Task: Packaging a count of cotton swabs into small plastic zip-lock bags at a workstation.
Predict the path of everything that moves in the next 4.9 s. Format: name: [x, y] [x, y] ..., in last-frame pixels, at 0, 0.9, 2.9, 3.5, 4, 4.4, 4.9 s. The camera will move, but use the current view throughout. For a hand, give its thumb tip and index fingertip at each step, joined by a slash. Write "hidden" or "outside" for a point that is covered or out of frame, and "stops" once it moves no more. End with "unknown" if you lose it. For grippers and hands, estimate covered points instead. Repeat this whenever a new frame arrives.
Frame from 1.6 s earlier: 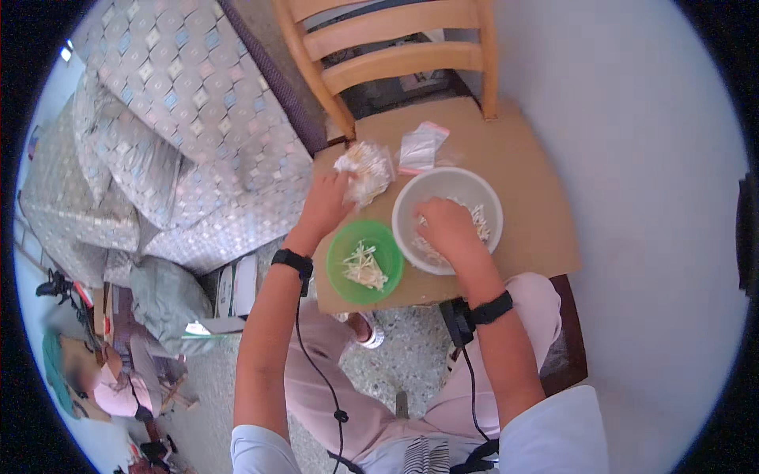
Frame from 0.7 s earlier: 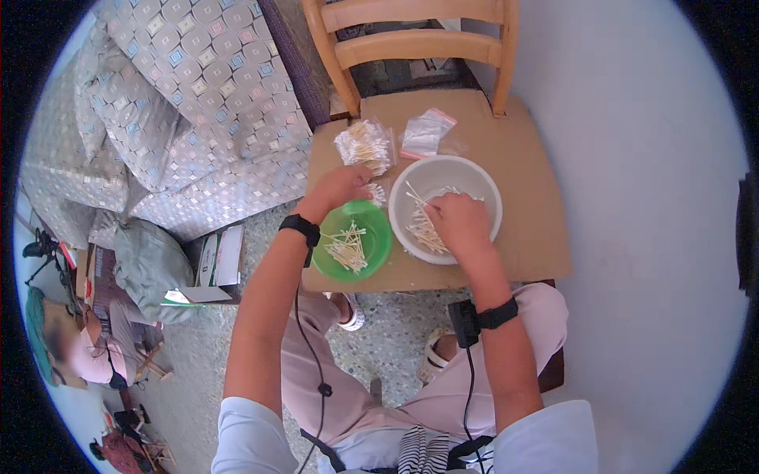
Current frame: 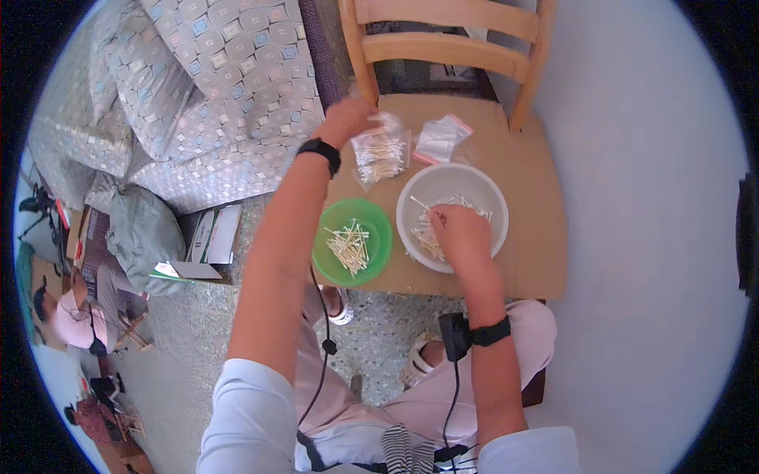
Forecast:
small clear zip-lock bag: hidden hidden [464, 143] [442, 158] [384, 194] [382, 212] [394, 216]
small clear zip-lock bag: hidden hidden [471, 139] [437, 134] [367, 184] [366, 200] [380, 200]
left hand: [374, 119]/[367, 114] [432, 160]/[438, 154] [472, 126]/[473, 127] [424, 131]/[426, 134] [352, 179]/[354, 183] [351, 201]/[349, 208] [380, 227]/[375, 212]
right hand: [432, 216]/[435, 219] [431, 218]/[439, 214] [461, 142]/[463, 147] [455, 154]/[440, 150] [415, 189]/[411, 184] [408, 202]/[409, 206] [386, 206]/[390, 209]

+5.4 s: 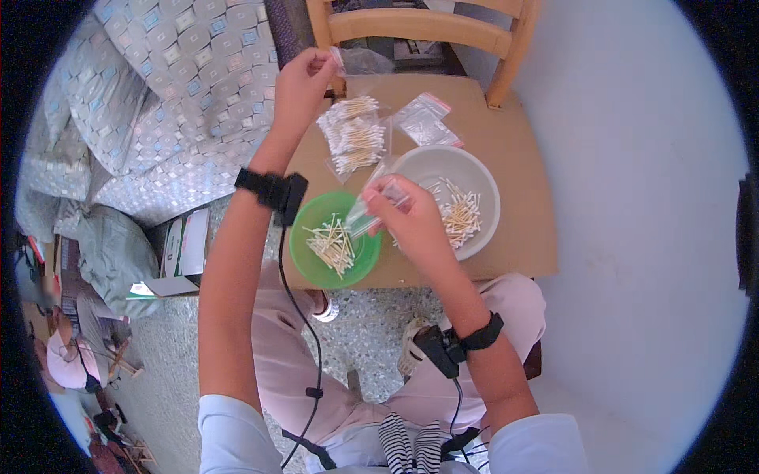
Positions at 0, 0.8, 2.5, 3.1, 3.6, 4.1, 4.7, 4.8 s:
small clear zip-lock bag: [374, 210] [448, 199] [377, 189] [388, 197] [382, 194] [378, 189] [369, 201] [366, 202]
small clear zip-lock bag: [346, 69] [422, 119] stops
left hand: [343, 66]/[341, 66] [437, 132]/[438, 93] [370, 211]/[362, 193] [378, 214]/[373, 206] [378, 214]/[373, 206] [371, 205]/[356, 189] [321, 187]/[346, 183] [327, 195]/[342, 186]
right hand: [366, 195]/[365, 196] [470, 170]/[459, 174] [389, 191]/[391, 188] [396, 189]/[397, 191] [382, 198]/[384, 195] [393, 189]/[393, 188] [376, 200]/[374, 195] [373, 202]/[373, 198]

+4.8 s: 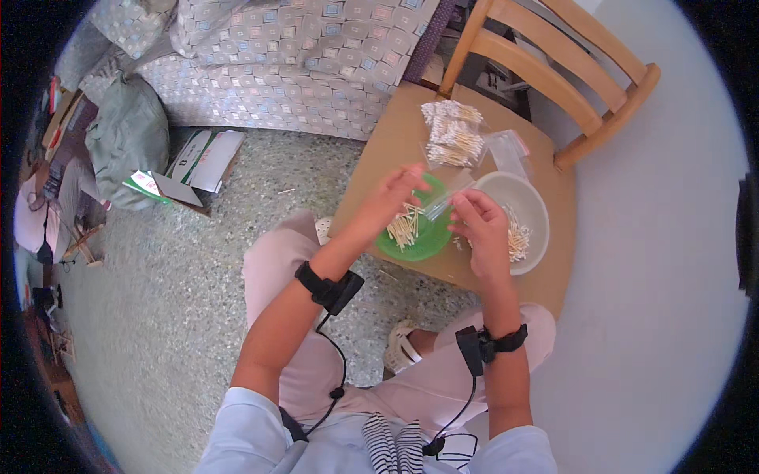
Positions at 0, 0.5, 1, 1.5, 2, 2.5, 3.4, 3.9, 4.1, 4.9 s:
small clear zip-lock bag: [448, 196] [442, 190] [446, 186] [449, 188] [446, 184] [451, 186] [444, 202] [442, 200] [441, 199] [463, 202]
left hand: [418, 173]/[424, 172] [429, 212]/[431, 193] [429, 214]/[430, 196] [430, 210]/[431, 193] [429, 208]/[431, 195] [433, 211]/[431, 200] [432, 202]/[431, 195] [429, 201]/[424, 196] [425, 202]/[419, 193] [440, 223]/[445, 213]
right hand: [457, 198]/[453, 195] [440, 197]/[434, 195] [446, 194]/[442, 191] [445, 196]/[442, 193] [444, 197]/[441, 191] [443, 199]/[437, 197] [444, 199]/[438, 199] [436, 207]/[436, 206] [432, 211]/[431, 208] [452, 200]/[454, 187]

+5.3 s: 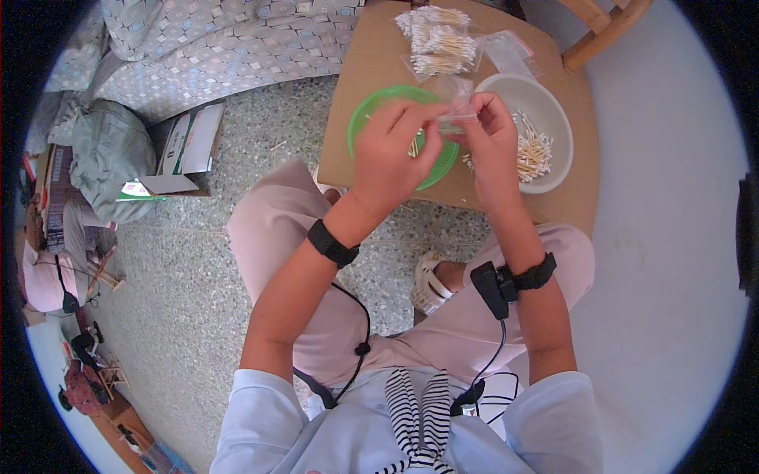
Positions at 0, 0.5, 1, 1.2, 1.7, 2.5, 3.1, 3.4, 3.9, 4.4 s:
small clear zip-lock bag: [454, 105] [465, 114] [466, 120] [472, 120] [431, 120] [412, 122] [430, 119] [424, 111] [429, 109] [459, 95]
left hand: [433, 130]/[437, 110] [448, 146]/[451, 135] [441, 143]/[455, 126] [454, 146]/[469, 121] [429, 132]/[431, 122] [404, 110]/[412, 91] [423, 98]/[398, 63] [426, 101]/[399, 60] [416, 113]/[429, 78] [436, 105]/[429, 56]
right hand: [454, 116]/[465, 104] [460, 110]/[474, 103] [449, 113]/[464, 118] [466, 105]/[484, 118] [422, 109]/[445, 117] [411, 125]/[433, 123] [436, 127]/[451, 142] [443, 109]/[454, 111] [443, 113]/[452, 103] [468, 93]/[487, 90]

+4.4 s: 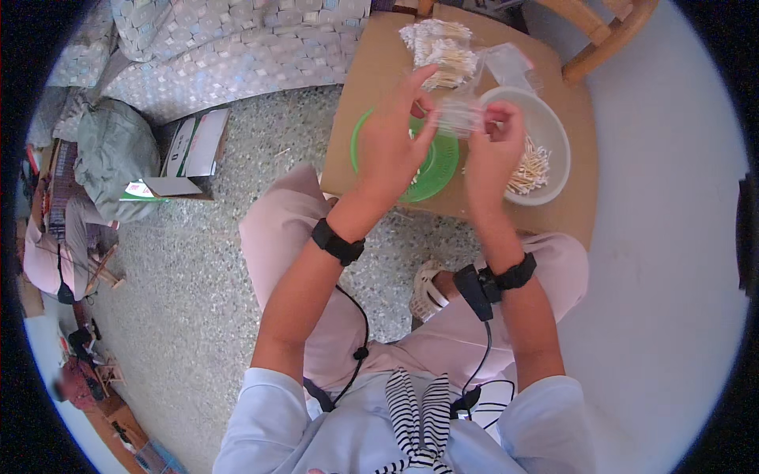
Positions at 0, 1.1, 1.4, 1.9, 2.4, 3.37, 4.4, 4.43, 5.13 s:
small clear zip-lock bag: [458, 109] [452, 109] [439, 118] [423, 119] [435, 126] [439, 150] [440, 165] stops
wooden cotton swab: hidden hidden hidden hidden hidden [494, 150] [478, 117] [474, 116] [466, 109]
left hand: [435, 119]/[430, 71] [424, 116]/[434, 81] [438, 128]/[448, 84] [404, 126]/[407, 100] [418, 135]/[414, 100] [447, 157]/[423, 105] [462, 129]/[457, 118] [460, 126]/[455, 115] [451, 116]/[450, 104]
right hand: [467, 107]/[485, 103] [456, 117]/[483, 91] [444, 124]/[452, 94] [439, 128]/[453, 113] [444, 122]/[455, 115] [495, 157]/[494, 149] [484, 122]/[483, 114] stops

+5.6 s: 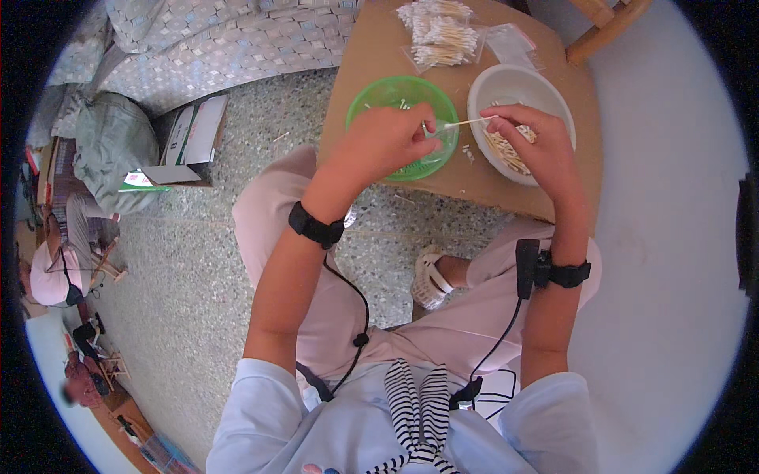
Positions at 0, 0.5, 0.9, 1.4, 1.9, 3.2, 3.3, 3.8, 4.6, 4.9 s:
small clear zip-lock bag: [436, 142] [445, 138] [431, 148] [440, 146] [436, 143] [440, 145] [439, 145] [440, 146] [437, 124] [440, 131]
wooden cotton swab: [466, 122] [459, 137] [434, 146] hidden hidden hidden hidden hidden hidden hidden
wooden cotton swab: hidden hidden hidden hidden hidden [475, 108] [474, 106] [473, 92] hidden hidden
left hand: [437, 148]/[423, 133] [441, 134]/[430, 126] [443, 123]/[435, 114] [448, 120]/[447, 112] [428, 88]/[431, 87] [454, 102]/[452, 93] [454, 103]/[453, 93] [445, 101]/[454, 83] [435, 142]/[446, 104] [444, 145]/[457, 113]
right hand: [494, 124]/[488, 115] [485, 137]/[489, 131] [453, 147]/[456, 138] [503, 144]/[501, 129] [510, 133]/[507, 122] [475, 113]/[478, 102] [472, 115]/[474, 104] [497, 101]/[496, 94] [509, 136]/[508, 113] [498, 134]/[500, 121]

